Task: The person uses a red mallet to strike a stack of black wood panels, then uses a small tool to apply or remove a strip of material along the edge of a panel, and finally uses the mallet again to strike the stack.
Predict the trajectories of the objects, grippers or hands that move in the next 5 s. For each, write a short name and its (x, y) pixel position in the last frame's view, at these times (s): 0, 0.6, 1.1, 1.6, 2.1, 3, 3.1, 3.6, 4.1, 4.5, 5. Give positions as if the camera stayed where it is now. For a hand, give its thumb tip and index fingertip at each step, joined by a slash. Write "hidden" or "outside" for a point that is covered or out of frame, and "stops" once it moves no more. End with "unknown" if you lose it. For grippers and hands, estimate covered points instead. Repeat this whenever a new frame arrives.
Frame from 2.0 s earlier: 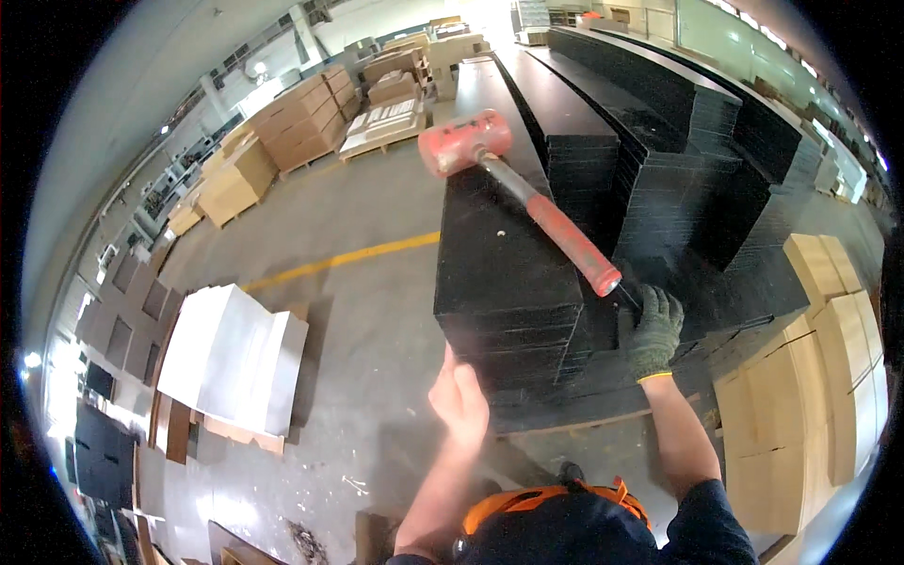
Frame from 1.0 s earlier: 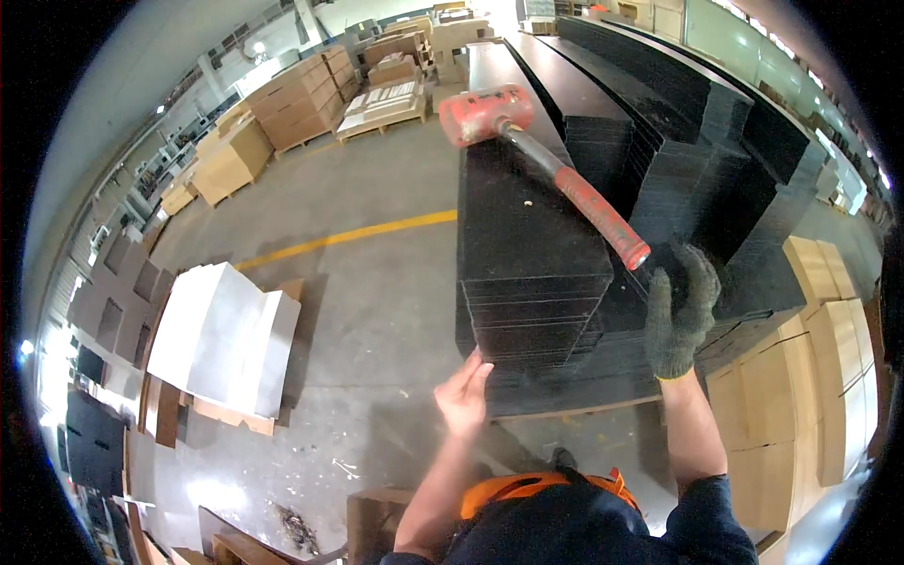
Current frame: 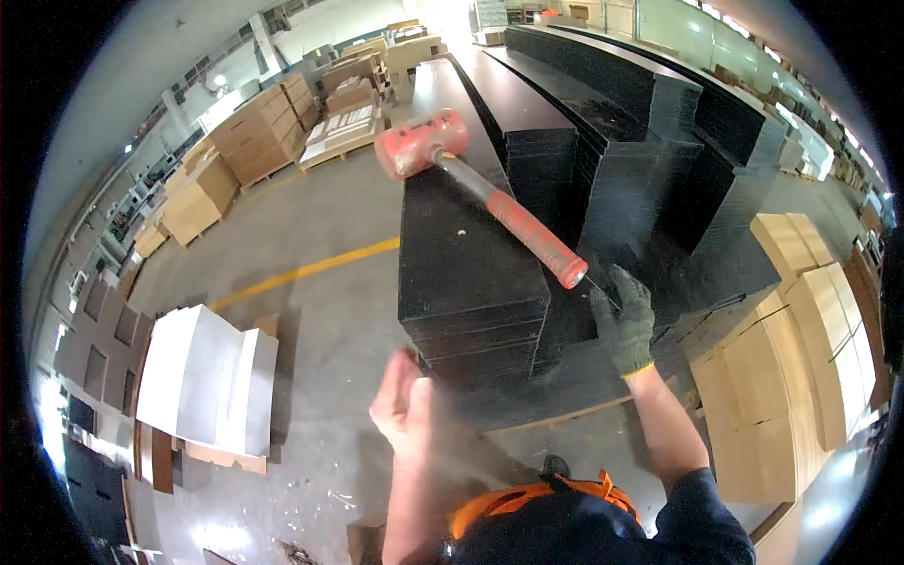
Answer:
red rubber mallet: (428, 148) (428, 148) (442, 144) (605, 290) (567, 285) (566, 279) (557, 286) (549, 309) (548, 317) (555, 334) (539, 336)
left hand: (419, 378)/(396, 351) (420, 290)/(427, 286) (417, 298)/(418, 289) (397, 289)/(407, 290) (389, 289)/(399, 294) (373, 287)/(391, 293) (372, 288)/(390, 293) (368, 291)/(391, 280) (363, 288)/(389, 285) (362, 288)/(386, 270) (365, 287)/(386, 266)
right hand: (597, 296)/(613, 268) (581, 212)/(593, 181) (491, 207)/(487, 177) (578, 340)/(589, 308) (559, 343)/(571, 310) (550, 334)/(564, 306) (549, 339)/(563, 310) (545, 357)/(555, 330) (542, 367)/(551, 340) (543, 384)/(553, 351) (537, 382)/(542, 353)

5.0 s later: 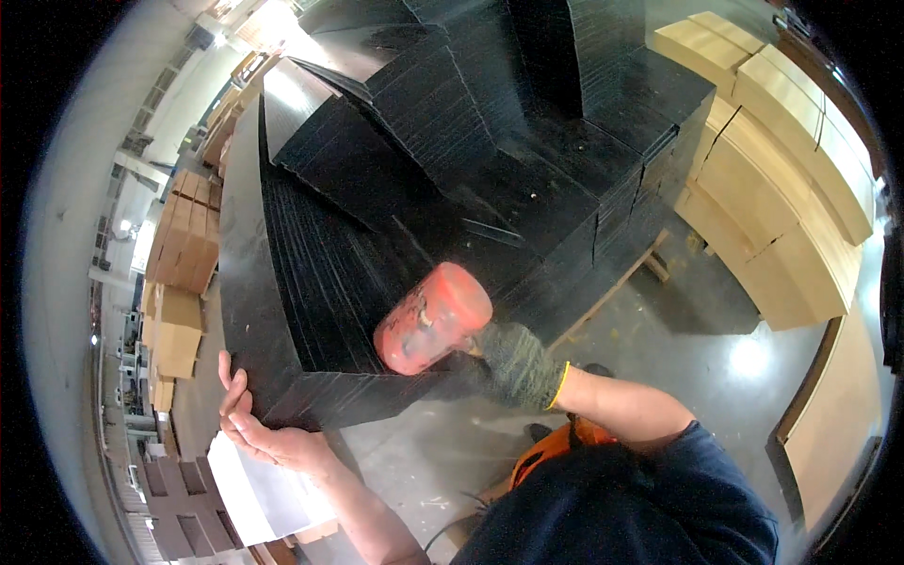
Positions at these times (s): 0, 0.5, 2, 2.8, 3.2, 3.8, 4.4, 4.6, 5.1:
red rubber mallet: (436, 321) (441, 316) (493, 317) (530, 140) stops
small flat metal blade: (492, 233) (492, 233) (492, 233) (492, 242) (492, 246) (507, 270) (454, 376) (440, 377) hidden
left hand: (233, 411)/(242, 377) (230, 411)/(242, 386) (231, 410)/(242, 376) (241, 409)/(262, 396) (245, 406)/(266, 394) (243, 403)/(264, 389) (242, 391)/(259, 385) stops
right hand: (466, 364)/(448, 337) (463, 363)/(451, 336) (511, 360)/(502, 339) (490, 281)/(482, 231) (521, 289)/(504, 275) (548, 273)/(522, 258) (502, 340)/(475, 347) (482, 341)/(457, 345) (420, 329)/(385, 330)

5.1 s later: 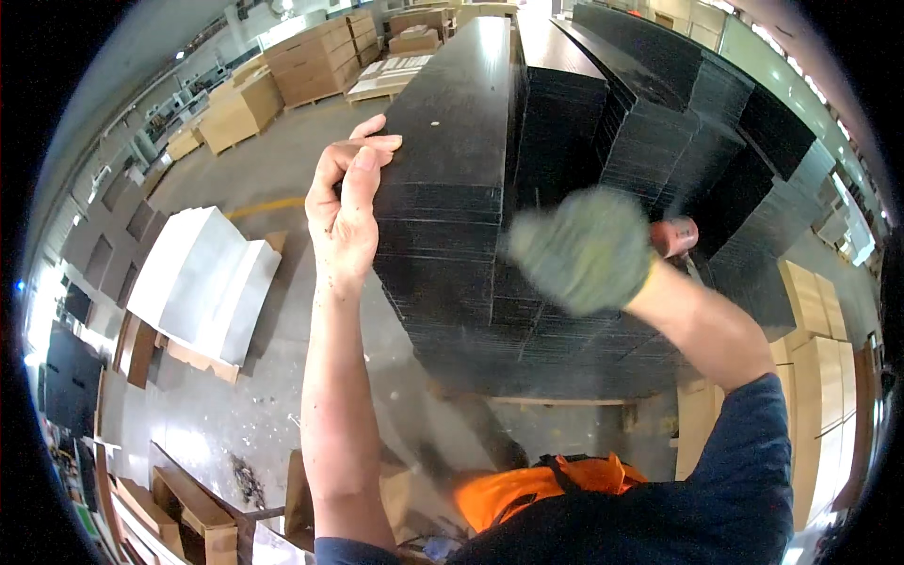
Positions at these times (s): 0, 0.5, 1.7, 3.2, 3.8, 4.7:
small flat metal blade: hidden hidden outside (491, 229) stops
left hand: (366, 149)/(380, 165) (367, 157)/(380, 174) (374, 154)/(385, 167) (486, 240)/(447, 185) (485, 233)/(448, 184) (477, 240)/(449, 189)
right hand: (534, 270)/(514, 244) (539, 281)/(527, 260) (557, 223)/(543, 196) (521, 254)/(518, 208) (524, 256)/(510, 206) (526, 256)/(514, 212)

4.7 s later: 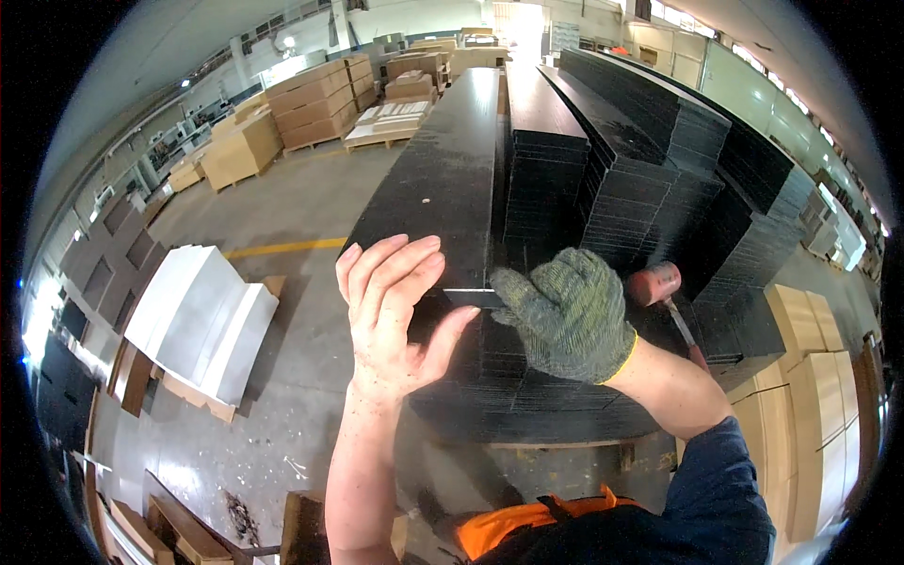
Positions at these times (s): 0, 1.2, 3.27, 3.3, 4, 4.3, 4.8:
small flat metal blade: (476, 298) (479, 298) (485, 292) (485, 291) (530, 192) (540, 249) (537, 323)
left hand: (467, 307)/(440, 265) (479, 313)/(440, 265) (475, 299)/(440, 261) (475, 298)/(440, 262) (474, 287)/(434, 262) (489, 281)/(432, 269) (485, 281)/(428, 269)
right hand: (512, 319)/(500, 281) (515, 321)/(502, 276) (513, 312)/(499, 270) (512, 313)/(499, 270) (533, 230)/(545, 181) (549, 279)/(563, 229) (545, 348)/(553, 307)

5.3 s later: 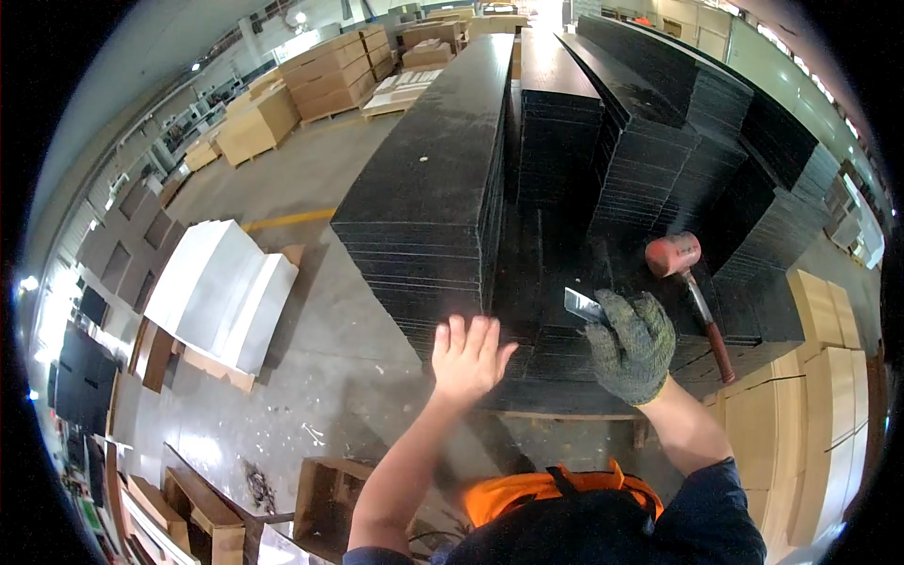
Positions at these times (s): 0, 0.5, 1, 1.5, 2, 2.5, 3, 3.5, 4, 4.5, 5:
small flat metal blade: (585, 307) (571, 315) (508, 319) (502, 323) (496, 291) (526, 152) (570, 267) (488, 301) (475, 239) (476, 298) (476, 331)
left hand: (511, 346)/(486, 315) (496, 341)/(476, 316) (471, 349)/(485, 328) (452, 340)/(424, 318) (343, 202)/(347, 189) (362, 199)/(370, 213) (374, 221)/(366, 218) (422, 236)/(394, 196) (433, 217)/(399, 183) (428, 191)/(423, 180) (407, 172)/(422, 169)
right hand: (586, 330)/(599, 296) (576, 341)/(589, 306) (523, 339)/(526, 306) (518, 340)/(516, 309) (535, 306)/(507, 283) (554, 196)/(556, 172) (580, 294)/(584, 271) (468, 324)/(493, 298) (431, 281)/(476, 253) (456, 334)/(491, 335) (443, 337)/(481, 340)

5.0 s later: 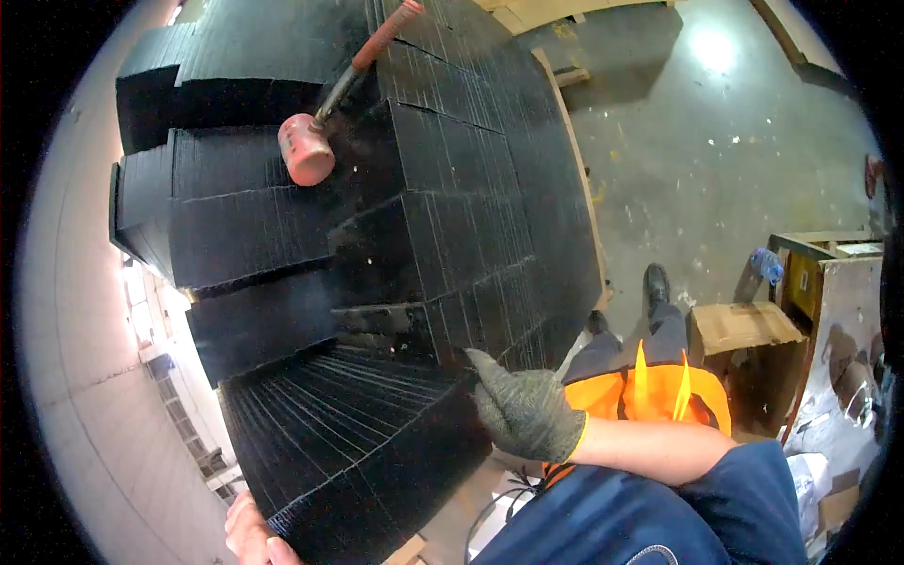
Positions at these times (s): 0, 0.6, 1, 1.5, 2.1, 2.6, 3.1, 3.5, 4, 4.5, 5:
left hand: (278, 541)/(285, 508) (265, 542)/(266, 497) (267, 536)/(271, 496) (279, 528)/(282, 534) (281, 512)/(278, 537) (278, 529)/(284, 534) (284, 547)/(285, 519) (286, 558)/(299, 531) (274, 559)/(284, 540) (292, 551)/(289, 553) (296, 525)/(289, 544)
right hand: (486, 400)/(479, 355) (454, 424)/(458, 394) (422, 455)/(411, 406) (367, 508)/(361, 475) (372, 524)/(341, 492) (414, 451)/(387, 426) (438, 470)/(397, 444) (473, 423)/(456, 397) (514, 419)/(496, 397) (438, 483)/(415, 460) (390, 505)/(360, 485)

